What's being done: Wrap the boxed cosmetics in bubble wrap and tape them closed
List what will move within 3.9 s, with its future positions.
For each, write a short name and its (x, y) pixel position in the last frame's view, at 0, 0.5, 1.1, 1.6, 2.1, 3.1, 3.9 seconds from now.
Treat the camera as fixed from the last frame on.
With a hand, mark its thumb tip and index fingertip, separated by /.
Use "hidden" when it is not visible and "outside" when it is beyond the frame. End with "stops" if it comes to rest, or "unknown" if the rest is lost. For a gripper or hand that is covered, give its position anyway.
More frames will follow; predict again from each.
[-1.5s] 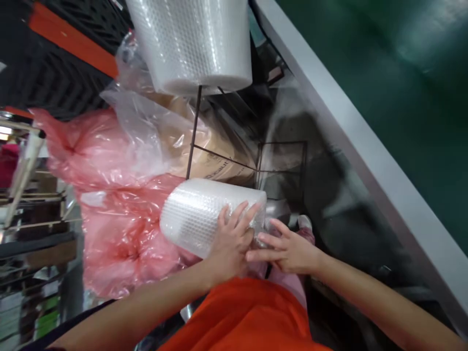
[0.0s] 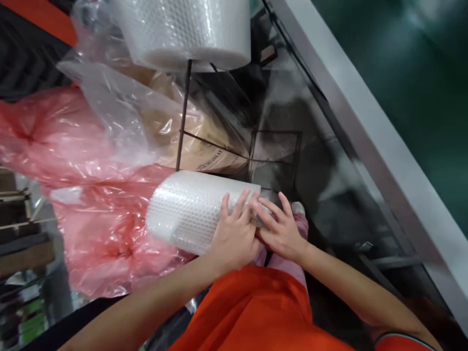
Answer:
small bubble wrap roll: (203, 213) (203, 211) (206, 213) (214, 215) (212, 214) (211, 216) (182, 217)
left hand: (257, 232)/(262, 206) (247, 238)/(244, 228) (245, 234)/(244, 235) (253, 235)/(254, 234) (256, 234)/(257, 234) (237, 229)/(242, 221) (222, 248)/(233, 236)
right hand: (257, 229)/(256, 233) (252, 233)/(254, 234) (263, 235)/(258, 235) (271, 231)/(271, 235) (270, 231)/(271, 230) (252, 224)/(253, 227) (226, 253)/(232, 244)

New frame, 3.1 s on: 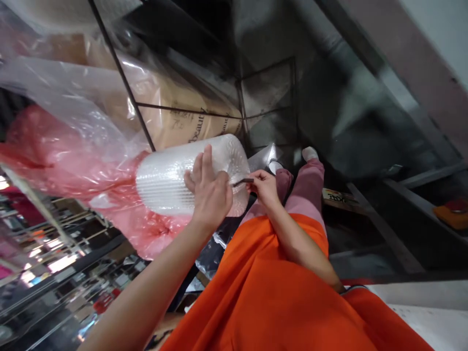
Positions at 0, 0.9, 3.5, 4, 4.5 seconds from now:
small bubble wrap roll: (192, 177) (170, 187) (235, 160) (225, 167) (227, 173)
left hand: (226, 183)/(230, 174) (218, 204)/(226, 192) (183, 173)/(204, 166) (176, 167)/(190, 163) (183, 181)/(194, 173)
right hand: (245, 175)/(248, 178) (228, 208)/(233, 199) (311, 139)/(300, 137) (284, 163)/(284, 169) (298, 152)/(288, 139)

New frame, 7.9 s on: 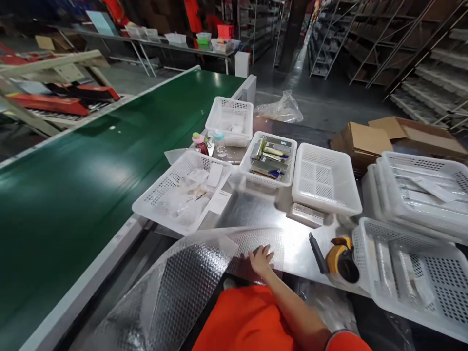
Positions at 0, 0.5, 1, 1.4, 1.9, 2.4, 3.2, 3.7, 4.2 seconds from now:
bubble wrap sheet: (234, 250) (244, 223) (247, 242) (242, 241) (245, 231) (259, 231) (259, 231) (249, 232) (248, 235)
slim cosmetics box: (307, 214) (307, 214) (307, 214) (307, 214) (307, 214) (307, 214) (308, 221) (266, 221) (261, 221)
right hand: (249, 252)/(259, 247) (259, 217)/(259, 204) (259, 229)/(255, 214) (247, 245)/(254, 225) (246, 260)/(258, 235) (285, 232)/(287, 224) (309, 224)/(308, 217) (263, 226)/(267, 214) (262, 225)/(263, 215)

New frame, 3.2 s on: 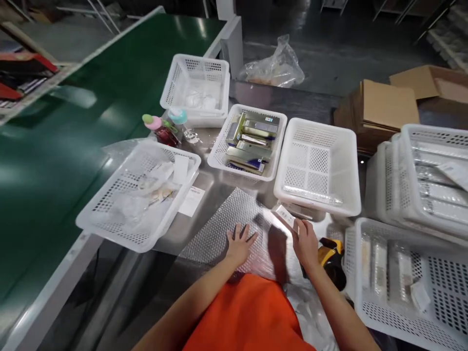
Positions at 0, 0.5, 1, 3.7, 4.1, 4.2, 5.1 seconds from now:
bubble wrap sheet: (238, 230) (226, 231) (224, 234) (233, 237) (225, 238) (221, 237) (226, 240)
slim cosmetics box: (291, 222) (246, 219) (240, 219) (246, 218) (243, 217) (241, 218) (238, 220)
left hand: (249, 250)/(257, 232) (235, 248)/(233, 233) (227, 248)/(223, 230) (244, 219)/(241, 222) (241, 220)/(240, 226) unknown
right hand: (293, 227)/(292, 217) (241, 224)/(247, 210) (240, 223)/(242, 211) (247, 224)/(249, 214) (245, 224)/(246, 212) (245, 224)/(245, 215) (246, 228)/(247, 224)

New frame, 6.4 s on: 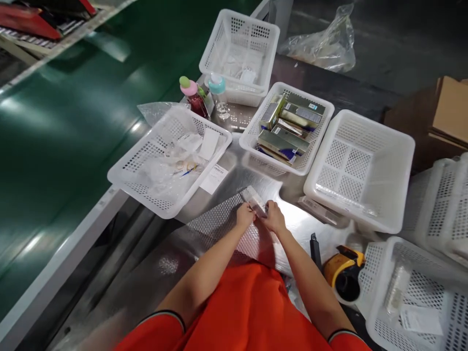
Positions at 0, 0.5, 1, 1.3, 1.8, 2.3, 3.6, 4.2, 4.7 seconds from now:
slim cosmetics box: (259, 208) (257, 215) stops
black utility knife: (315, 253) (315, 253) (315, 253) (315, 251) (247, 222) (265, 217) (261, 218) (253, 217) (228, 210)
left hand: (252, 212)/(251, 207) (241, 247)/(247, 234) (239, 250)/(246, 234) (239, 230)/(242, 219) (231, 227)/(232, 207) (236, 233)/(245, 219) (237, 237)/(247, 223) (230, 227)/(234, 210) (223, 224)/(230, 208)
right hand: (263, 217)/(265, 207) (255, 219)/(257, 211) (252, 222)/(255, 214) (310, 254)/(316, 245) (249, 227)/(247, 219) (257, 217)/(263, 214) (255, 214)/(262, 213) (253, 219)/(256, 212) (237, 209)/(238, 205)

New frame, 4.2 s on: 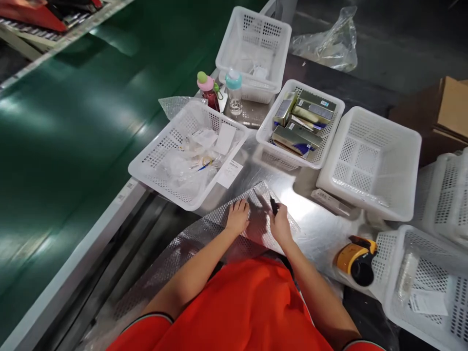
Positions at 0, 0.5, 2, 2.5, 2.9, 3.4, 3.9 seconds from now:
bubble wrap sheet: (259, 213) (261, 212) (268, 207) (269, 198) (266, 209) (262, 216) (256, 220)
slim cosmetics box: (278, 208) (278, 208) (277, 207) (275, 201) (268, 210) (265, 218) (257, 221)
black utility knife: (275, 209) (248, 203) (343, 242) stops
yellow tape dispenser: (356, 260) (356, 260) hidden hidden hidden (367, 267) (293, 235)
right hand: (272, 211)/(273, 205) (254, 203)/(253, 199) (283, 214)/(276, 207) (281, 215)/(276, 208) (268, 223)/(267, 212) (347, 262)/(353, 268) (300, 239)/(297, 249)

